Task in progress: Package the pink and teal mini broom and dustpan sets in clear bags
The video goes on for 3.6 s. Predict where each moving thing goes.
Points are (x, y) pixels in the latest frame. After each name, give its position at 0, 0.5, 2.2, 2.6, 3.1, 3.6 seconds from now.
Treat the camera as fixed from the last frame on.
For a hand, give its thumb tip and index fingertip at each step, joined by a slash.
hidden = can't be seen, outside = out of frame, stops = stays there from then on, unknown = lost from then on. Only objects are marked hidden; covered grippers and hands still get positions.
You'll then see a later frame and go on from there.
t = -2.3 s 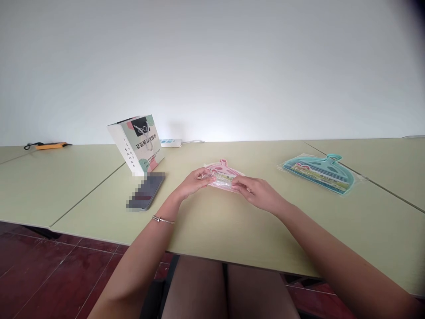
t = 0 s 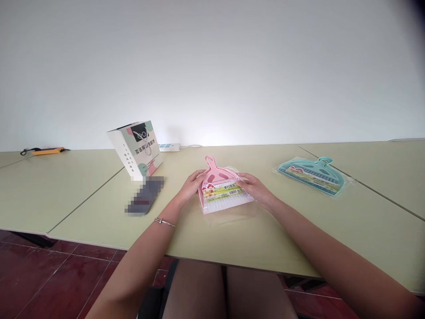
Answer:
pink mini broom and dustpan set in clear bag: (221, 187) (220, 174) (214, 177) (209, 176) stops
green and yellow paper label card: (222, 190) (231, 176) (242, 190) (256, 185) stops
left hand: (209, 173)/(208, 173) (207, 167)/(203, 179) (193, 163)/(191, 173) (184, 161)/(185, 171) (174, 158)/(178, 169) (181, 159)/(184, 171)
right hand: (234, 180)/(234, 176) (231, 178)/(231, 178) (234, 180)/(235, 177) (242, 171)/(252, 166) (222, 184)/(232, 179) (226, 179)/(231, 180)

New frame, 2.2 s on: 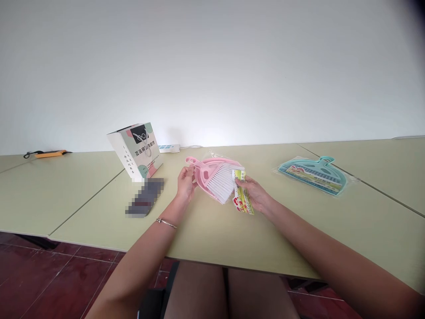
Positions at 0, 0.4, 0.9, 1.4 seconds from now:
green and yellow paper label card: (241, 191) (255, 185) stops
left hand: (193, 163)/(192, 174) (184, 162)/(185, 172) (173, 159)/(178, 170) (181, 160)/(184, 172)
right hand: (234, 180)/(235, 178) (243, 171)/(253, 166) (222, 184)/(232, 179) (226, 180)/(231, 181)

